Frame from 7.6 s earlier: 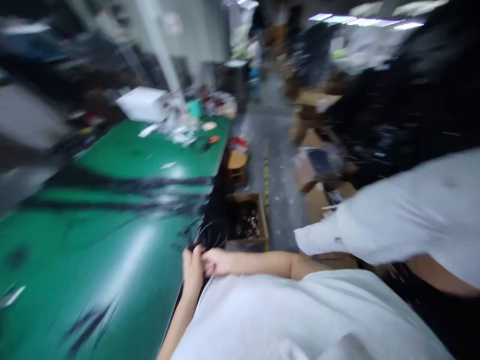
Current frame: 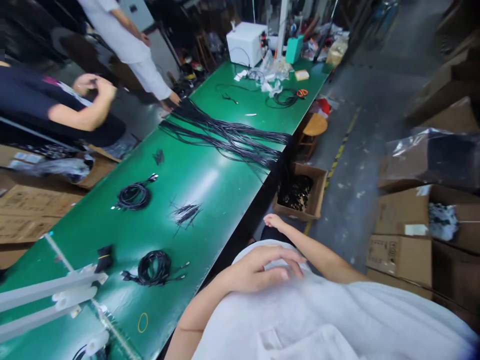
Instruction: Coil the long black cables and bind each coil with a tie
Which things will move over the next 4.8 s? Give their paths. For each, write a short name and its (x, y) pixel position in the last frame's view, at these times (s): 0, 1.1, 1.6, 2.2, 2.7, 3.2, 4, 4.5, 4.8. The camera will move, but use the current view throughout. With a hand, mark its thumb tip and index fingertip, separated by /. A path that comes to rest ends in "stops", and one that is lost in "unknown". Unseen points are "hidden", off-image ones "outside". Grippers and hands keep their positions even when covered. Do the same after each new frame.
long black cable: hidden (397, 184) (305, 194) (286, 239) (247, 293) (283, 307) (274, 298) (239, 315) (248, 305)
left hand: (290, 276)/(305, 262) (346, 194)/(339, 177) (276, 228)/(272, 237) (266, 288)/(267, 288) outside (282, 315)/(286, 305) (263, 299)/(274, 289) (215, 341)/(228, 338) (235, 301)/(243, 290)

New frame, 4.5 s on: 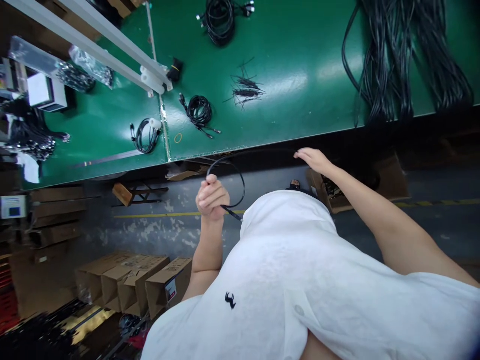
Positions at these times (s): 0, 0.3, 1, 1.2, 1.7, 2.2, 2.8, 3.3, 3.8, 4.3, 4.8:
long black cable: (227, 183) (236, 184) (248, 196) (214, 178) (279, 202) (237, 179) (276, 197) (259, 184) (286, 195) (241, 189) (314, 141)
left hand: (205, 175)/(213, 181) (232, 172)/(241, 173) (217, 184)/(223, 202) (190, 178)/(200, 181) (264, 207)/(271, 218) (214, 168)/(224, 168) (268, 198)/(275, 204) (278, 186)/(279, 186) (296, 207)/(297, 213) (250, 178)/(253, 178) (318, 158)/(314, 165)
right hand: (296, 157)/(292, 162) (287, 205)/(284, 203) (297, 164)/(294, 170) (307, 186)/(308, 190) (299, 177)/(297, 184) (320, 167)/(316, 171) (317, 167)/(314, 173) (293, 216)/(299, 215) (314, 186)/(313, 189) (321, 191)/(325, 196) (334, 184)/(342, 190)

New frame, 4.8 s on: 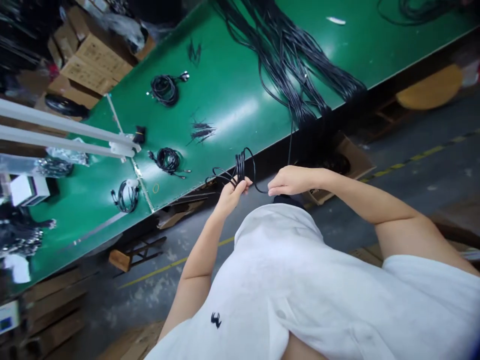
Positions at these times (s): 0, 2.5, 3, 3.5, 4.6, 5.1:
long black cable: (241, 169) (243, 189) (238, 198) (228, 212) (214, 212) (219, 228)
right hand: (268, 196)/(280, 197) (239, 195)/(241, 193) unknown

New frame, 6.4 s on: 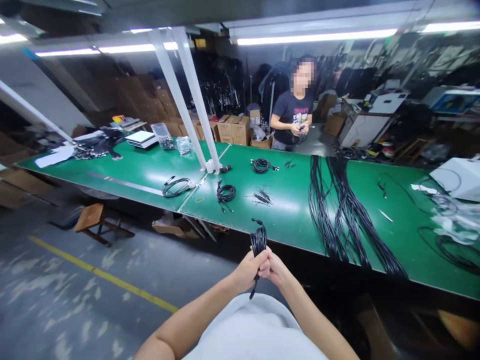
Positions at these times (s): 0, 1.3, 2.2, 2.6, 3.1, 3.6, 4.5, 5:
long black cable: (259, 248) (261, 250) (283, 288) (261, 279) (248, 270) (270, 252) (256, 280) (259, 270)
black twist tie: hidden hidden hidden hidden (273, 201) (269, 265) hidden hidden
left hand: (270, 250)/(269, 257) (265, 251)/(262, 267) (290, 284)/(285, 295) (262, 278)/(257, 297) (246, 267)/(244, 287) (269, 251)/(269, 262) (264, 271)/(262, 278) (278, 271)/(272, 278)
right hand: (255, 249)/(255, 258) (259, 249)/(261, 256) (281, 283)/(279, 285) (273, 213)/(273, 214) (274, 202)/(275, 203) (271, 270)/(270, 273) (259, 276)/(263, 274) (276, 276)/(277, 274)

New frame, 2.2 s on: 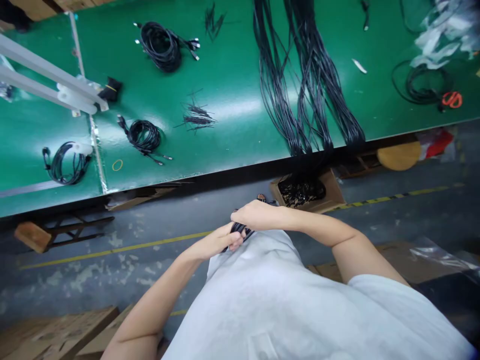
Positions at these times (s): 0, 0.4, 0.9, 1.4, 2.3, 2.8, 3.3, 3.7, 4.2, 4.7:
long black cable: (241, 231) (220, 229) (204, 228) (218, 203) (216, 232) (215, 221) (215, 211) (214, 203) (241, 193) (230, 190)
black twist tie: hidden hidden (209, 121) (223, 214) hidden hidden hidden hidden hidden hidden
left hand: (242, 233)/(243, 239) (218, 232)/(222, 245) (197, 231)/(207, 242) (210, 208)/(219, 215) (218, 224)/(221, 227) (231, 218)/(232, 221) unknown
right hand: (240, 225)/(239, 225) (217, 138)/(217, 140) (211, 120)/(211, 123) (226, 218)/(227, 220) (217, 227)/(222, 221) (237, 214)/(237, 213) (232, 211)/(235, 209) (217, 197)/(221, 196) (225, 178)/(230, 181) (219, 177)/(227, 178)

